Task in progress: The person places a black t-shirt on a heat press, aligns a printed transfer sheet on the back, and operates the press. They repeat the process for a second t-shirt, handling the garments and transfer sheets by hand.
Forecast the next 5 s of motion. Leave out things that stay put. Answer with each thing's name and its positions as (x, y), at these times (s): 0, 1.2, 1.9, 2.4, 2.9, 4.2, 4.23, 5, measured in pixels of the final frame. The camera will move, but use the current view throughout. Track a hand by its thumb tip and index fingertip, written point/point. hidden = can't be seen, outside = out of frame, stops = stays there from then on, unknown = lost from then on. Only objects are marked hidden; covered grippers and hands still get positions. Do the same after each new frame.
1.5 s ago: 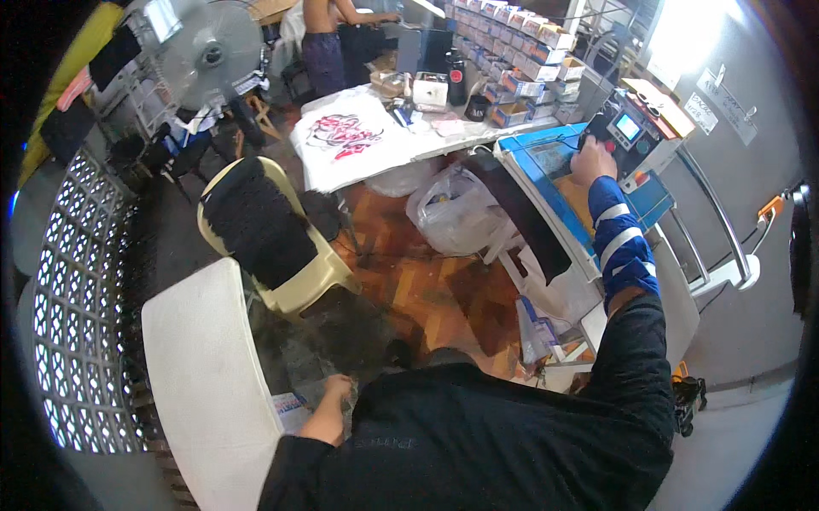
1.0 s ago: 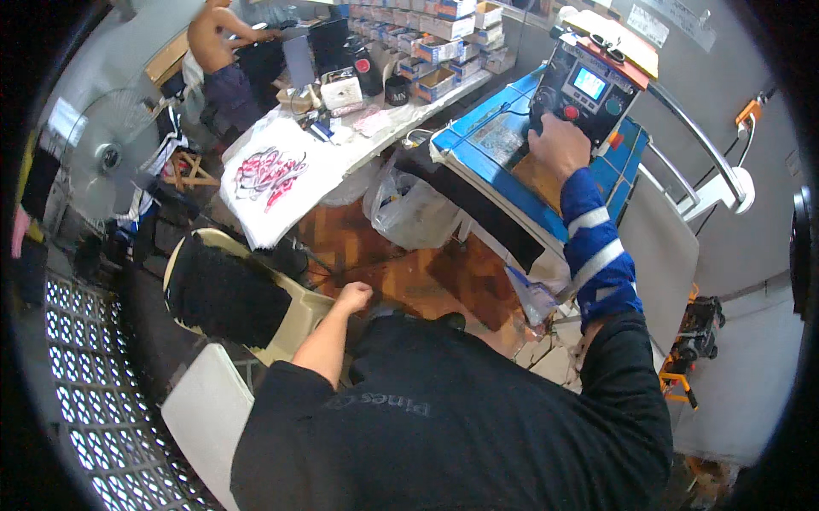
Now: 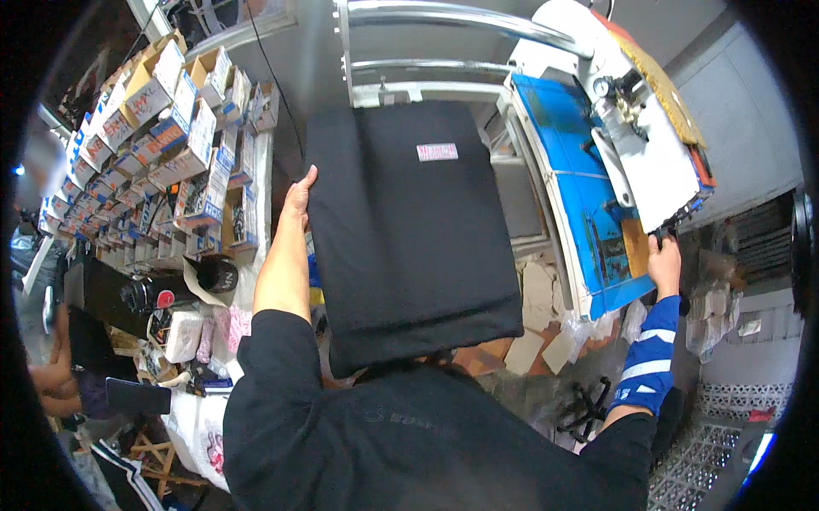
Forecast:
blue and white heat press head: (609, 185) (589, 158) stops
black t-shirt: (412, 233) (474, 352) (410, 348) (388, 341) (372, 210) (378, 230) stops
left hand: (310, 165)/(324, 172) (429, 356)/(426, 362) (321, 409)/(311, 404) (266, 386)/(260, 380) (179, 164)/(171, 163) (349, 171)/(354, 156) (347, 170)/(353, 156) (274, 315)/(279, 314)
right hand: (649, 236)/(659, 234) (604, 334)/(599, 323) (537, 315)/(528, 305) (539, 299)/(539, 293) (545, 99)/(546, 95) (452, 237)/(472, 216) (452, 236)/(471, 215) (494, 204)/(498, 215)

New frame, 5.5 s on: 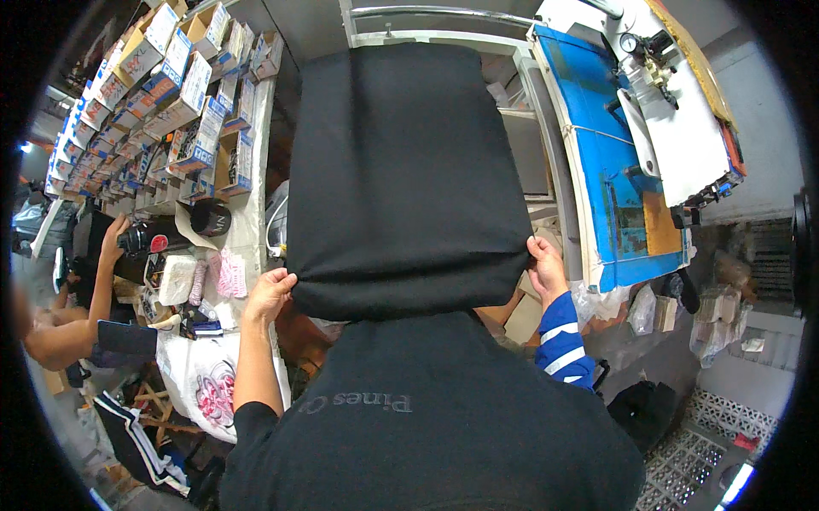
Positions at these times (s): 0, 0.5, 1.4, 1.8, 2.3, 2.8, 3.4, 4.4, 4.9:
black t-shirt: (404, 176) (401, 196) (404, 177) (402, 172) (402, 173) (403, 171) (403, 162) (401, 169) (403, 169)
left hand: (293, 276)/(297, 275) (295, 278)/(301, 274) (279, 231)/(276, 222) (307, 93)/(301, 91) (296, 93)/(296, 100) (294, 85)/(295, 91) (382, 78)/(379, 69) (293, 89)/(291, 96) (299, 199)/(314, 203)
right hand: (530, 236)/(525, 239) (532, 246)/(523, 246) (527, 207)/(531, 204) (476, 79)/(480, 81) (491, 85)/(491, 95) (509, 78)/(508, 88) (401, 75)/(404, 68) (501, 80)/(504, 87) (509, 188)/(498, 198)

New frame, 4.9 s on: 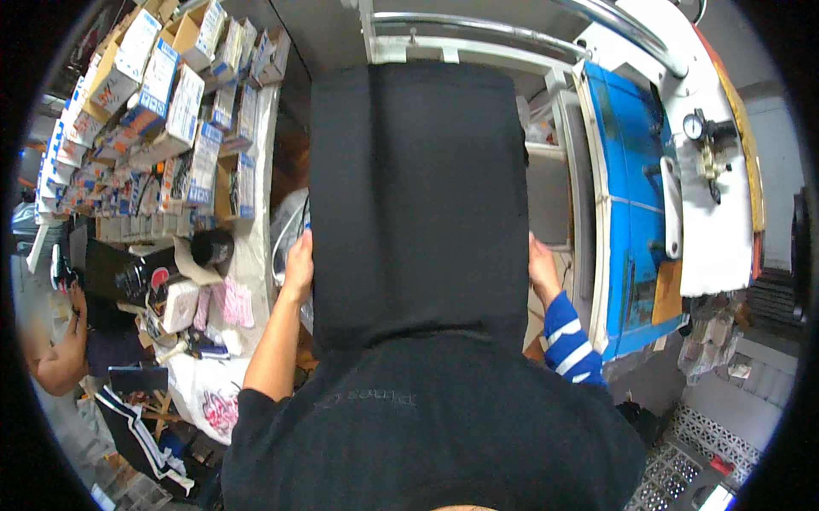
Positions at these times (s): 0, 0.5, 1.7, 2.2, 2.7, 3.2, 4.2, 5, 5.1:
black t-shirt: (420, 202) (428, 227) (417, 211) stops
printed transfer sheet with pink graphic: (218, 406) (218, 406) (225, 435) (205, 492) (418, 294) (434, 246) (420, 225) (421, 213) (421, 212)
left hand: (307, 231)/(323, 232) (303, 308)/(311, 297) (258, 389)/(255, 387) (231, 441)/(218, 438) (414, 316)/(409, 293) (386, 277)/(376, 243) (355, 284)/(343, 254) (358, 289)/(347, 259) (359, 289)/(347, 258)
right hand: (528, 232)/(514, 238) (538, 290)/(531, 288) (477, 242)/(487, 218) (415, 283)/(410, 268) (482, 249)/(475, 245) (487, 287)/(497, 266) stops

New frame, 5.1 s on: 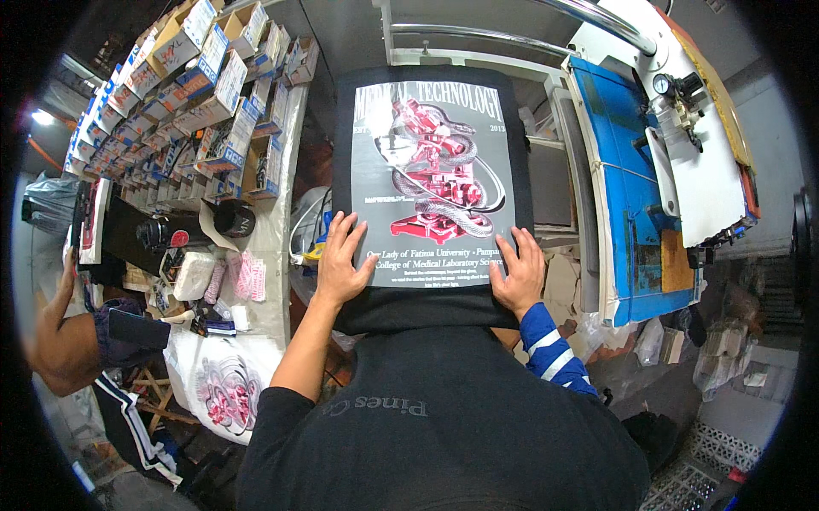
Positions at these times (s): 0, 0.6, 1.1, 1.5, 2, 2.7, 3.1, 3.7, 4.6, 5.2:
black t-shirt: (431, 194) (431, 194) (434, 198) (438, 197) (429, 198) (435, 212) (435, 212) (435, 212) (433, 205) (429, 192)
printed transfer sheet with pink graphic: (433, 179) (429, 184) (434, 183) (434, 183) (434, 183) (435, 190) stops
left hand: (372, 257)/(364, 225) (373, 257)/(364, 224) (322, 240)/(332, 244) (303, 254)/(305, 244) (305, 257)/(308, 250) (362, 260)/(357, 242) (361, 259)/(356, 241) (360, 257)/(354, 240) (304, 249)/(307, 245) (307, 252)/(309, 247)
right hand: (494, 264)/(500, 237) (496, 264)/(500, 237) (534, 241)/(527, 247) (548, 252)/(553, 238) (554, 252)/(559, 239) (503, 262)/(508, 246) (502, 263)/(508, 247) (498, 264)/(508, 248) (553, 249)/(549, 244) (557, 251)/(554, 242)

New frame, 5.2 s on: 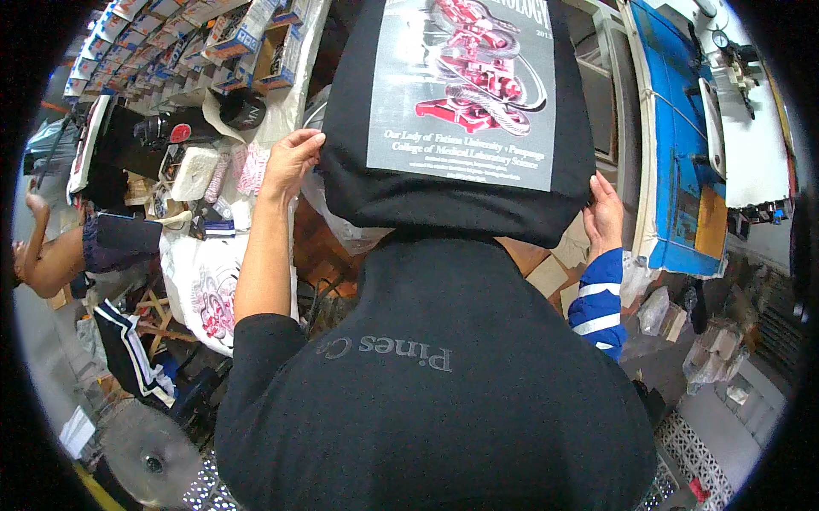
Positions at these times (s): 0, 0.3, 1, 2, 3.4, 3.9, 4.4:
left hand: (319, 137)/(322, 134) (352, 141)/(354, 130) (377, 149)/(375, 146) (374, 163)/(379, 148) (342, 7)/(345, 10) (338, 4)/(335, 6) (346, 1)/(344, 3)
right hand: (592, 177)/(589, 168) (557, 176)/(566, 165) (532, 179)/(543, 164) (530, 185)/(540, 170) (572, 34)/(569, 33) (576, 31)/(572, 31) (581, 36)/(577, 37)

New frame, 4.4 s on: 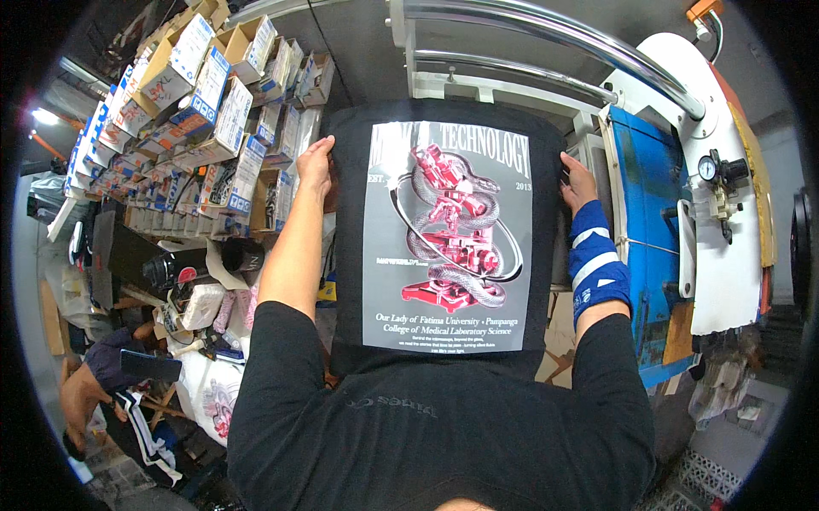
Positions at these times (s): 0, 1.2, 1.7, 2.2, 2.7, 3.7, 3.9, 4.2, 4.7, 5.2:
left hand: (332, 137)/(331, 136) (377, 287)/(372, 265) (376, 287)/(373, 264) (340, 178)/(342, 183) (332, 139)/(340, 139) (347, 214)/(346, 204) (371, 288)/(370, 276) (378, 292)/(375, 279) (344, 258)/(341, 252) (317, 295)/(317, 280)
right hand: (561, 154)/(558, 153) (502, 288)/(512, 266) (501, 288)/(513, 267) (548, 188)/(544, 187) (552, 145)/(546, 145) (540, 225)/(546, 212) (517, 302)/(525, 286) (509, 306)/(520, 289) (550, 282)/(547, 281) (561, 311)/(570, 297)

